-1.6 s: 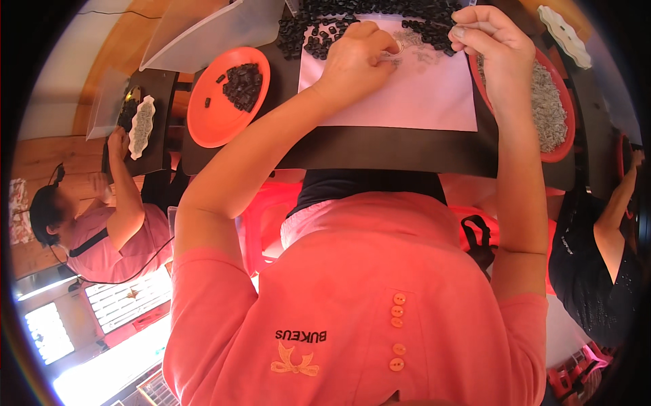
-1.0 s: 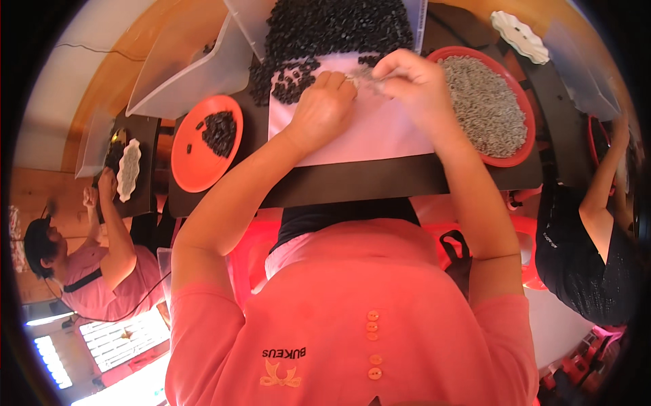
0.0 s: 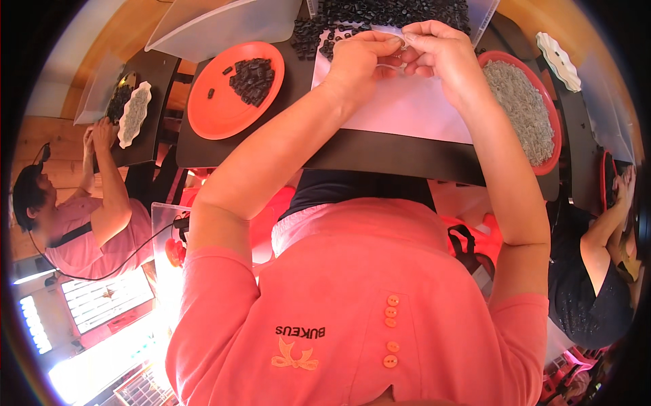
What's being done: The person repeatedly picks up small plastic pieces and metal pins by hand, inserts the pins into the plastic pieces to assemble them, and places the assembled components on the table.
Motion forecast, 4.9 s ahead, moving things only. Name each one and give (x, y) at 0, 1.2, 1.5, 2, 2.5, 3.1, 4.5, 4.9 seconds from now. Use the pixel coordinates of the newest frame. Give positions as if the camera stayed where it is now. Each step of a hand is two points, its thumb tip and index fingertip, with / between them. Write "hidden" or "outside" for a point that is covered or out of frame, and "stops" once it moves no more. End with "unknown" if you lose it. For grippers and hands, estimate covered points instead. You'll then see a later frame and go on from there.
left hand: (395, 42)/(399, 45) (401, 46)/(400, 48) (403, 47)/(402, 52) (397, 46)/(401, 56) (404, 49)/(404, 55) (408, 49)/(407, 53) (404, 58)/(398, 55) (405, 44)/(407, 54)
right hand: (408, 37)/(402, 35) (414, 37)/(413, 26) (411, 40)/(409, 31) (414, 46)/(411, 29) (419, 45)/(416, 28) (420, 45)/(415, 25) (426, 45)/(424, 26) (417, 43)/(419, 29)

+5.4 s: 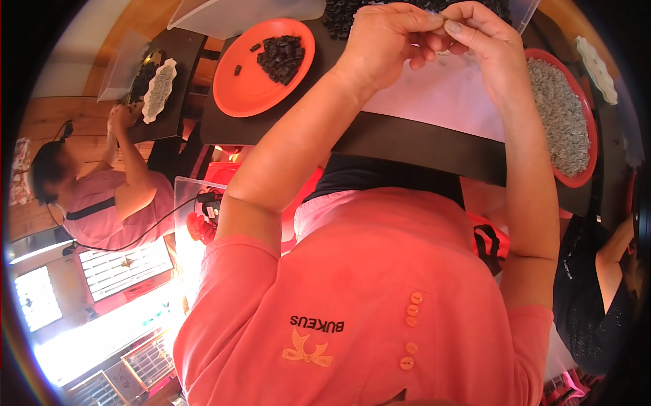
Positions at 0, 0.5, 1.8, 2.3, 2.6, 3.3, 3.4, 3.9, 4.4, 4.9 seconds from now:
small black plastic piece: hidden hidden (417, 40) (434, 35) (432, 34) hidden hidden hidden hidden hidden
left hand: (431, 11)/(438, 27) (374, 43)/(368, 32) (414, 45)/(416, 44) (426, 38)/(427, 38) (427, 37)/(428, 37) outside/(377, 5) outside/(376, 7) (374, 1)/(382, 11) (380, 7)/(385, 14) (366, 1)/(372, 8)
right hand: (449, 23)/(446, 21) (410, 67)/(407, 61) (424, 44)/(420, 39) (442, 32)/(437, 30) (439, 34)/(435, 31) (409, 37)/(403, 29) (406, 34)/(401, 27) (424, 40)/(418, 32) (424, 39)/(425, 35) (422, 37)/(427, 33)

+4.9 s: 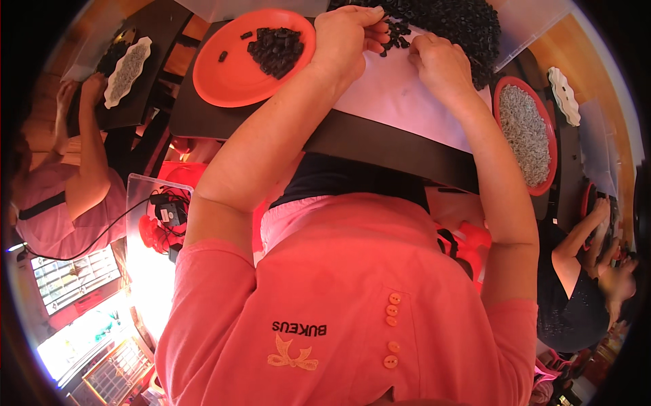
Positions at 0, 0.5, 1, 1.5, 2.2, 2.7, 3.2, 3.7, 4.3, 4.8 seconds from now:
left hand: (374, 11)/(378, 19) (367, 6)/(372, 15) (376, 20)/(386, 28) (372, 22)/(382, 32) (386, 22)/(388, 29) (391, 23)/(393, 28) (386, 16)/(394, 24) (387, 24)/(395, 30) (407, 28)/(405, 36) (416, 35)/(415, 41)
right hand: (413, 54)/(418, 51) (362, 49)/(356, 48) (376, 65)/(377, 61) (376, 68)/(374, 60) (381, 66)/(374, 56) (383, 66)/(381, 61) (379, 62)/(371, 50) (388, 68)/(382, 65) (428, 34)/(425, 22) (429, 35)/(428, 23)

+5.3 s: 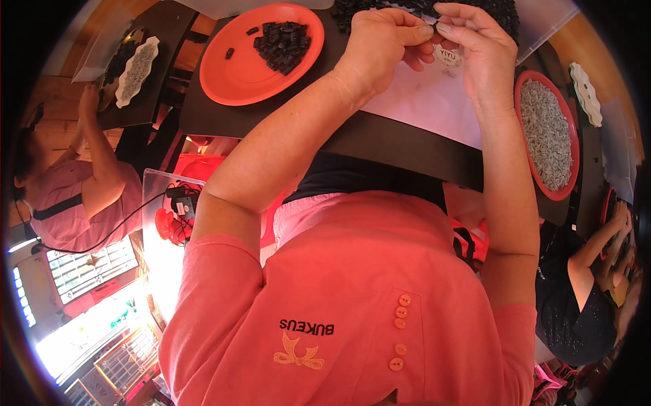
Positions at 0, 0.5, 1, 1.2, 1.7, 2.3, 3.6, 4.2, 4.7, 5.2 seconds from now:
left hand: (430, 27)/(429, 37) (424, 26)/(427, 36) (427, 32)/(427, 41) (429, 33)/(425, 41) (427, 35)/(423, 44) (429, 33)/(425, 41) (427, 38)/(421, 40) (430, 38)/(421, 38) (424, 35)/(416, 33) (434, 41)/(427, 42)
right hand: (444, 25)/(441, 13) (449, 27)/(442, 11) (447, 35)/(438, 15) (448, 38)/(436, 18) (446, 35)/(433, 13) (446, 37)/(430, 20) (448, 35)/(436, 19) (429, 26)/(424, 7) (450, 33)/(435, 21) (451, 32)/(437, 18)

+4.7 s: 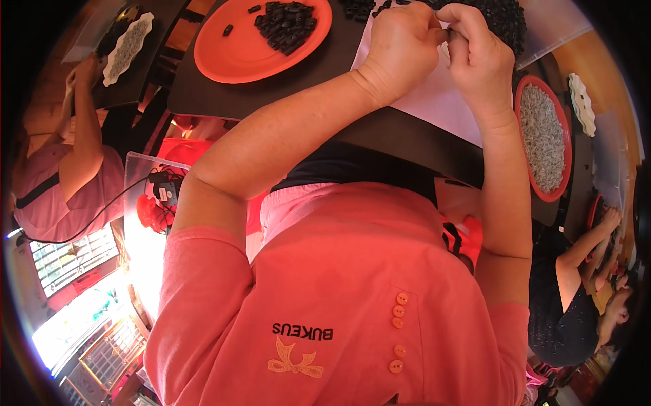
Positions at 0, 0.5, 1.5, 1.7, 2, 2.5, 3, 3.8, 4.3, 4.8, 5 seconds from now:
left hand: (434, 28)/(426, 25) (443, 35)/(436, 35) (442, 29)/(439, 38) (443, 29)/(441, 37) (444, 31)/(438, 39) (446, 40)/(443, 45) (445, 39)/(443, 46) (442, 41)/(441, 47) stops
right hand: (463, 29)/(449, 16) (463, 29)/(451, 13) (458, 31)/(456, 5) (459, 32)/(455, 6) (461, 36)/(454, 9) (466, 44)/(454, 17) (468, 42)/(455, 19) (467, 44)/(457, 21) (450, 43)/(445, 21) (457, 41)/(448, 18) (456, 39)/(444, 18)

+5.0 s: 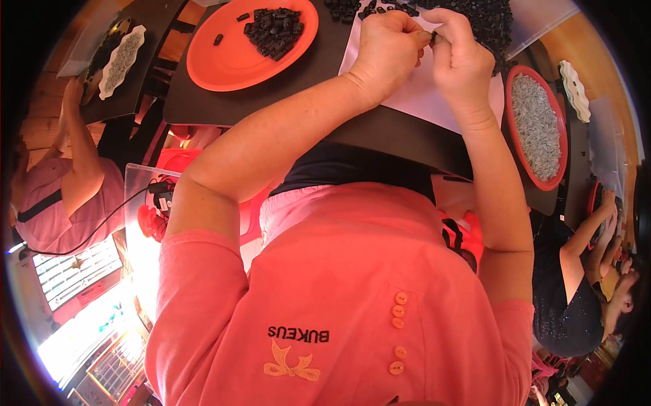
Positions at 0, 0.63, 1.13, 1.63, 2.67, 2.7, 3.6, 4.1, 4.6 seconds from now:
left hand: (428, 37)/(424, 44) (421, 27)/(421, 35) (421, 24)/(423, 30) (276, 5)/(278, 5) (448, 8)/(448, 22) (447, 3)/(447, 18) (423, 34)/(420, 40) (426, 34)/(425, 37) outside
right hand: (442, 35)/(427, 14) (424, 38)/(415, 12) (424, 33)/(415, 11) (485, 22)/(488, 11) (461, 23)/(457, 18) (462, 18)/(459, 14) (437, 38)/(438, 38) (445, 43)/(440, 33) (428, 19)/(422, 11)

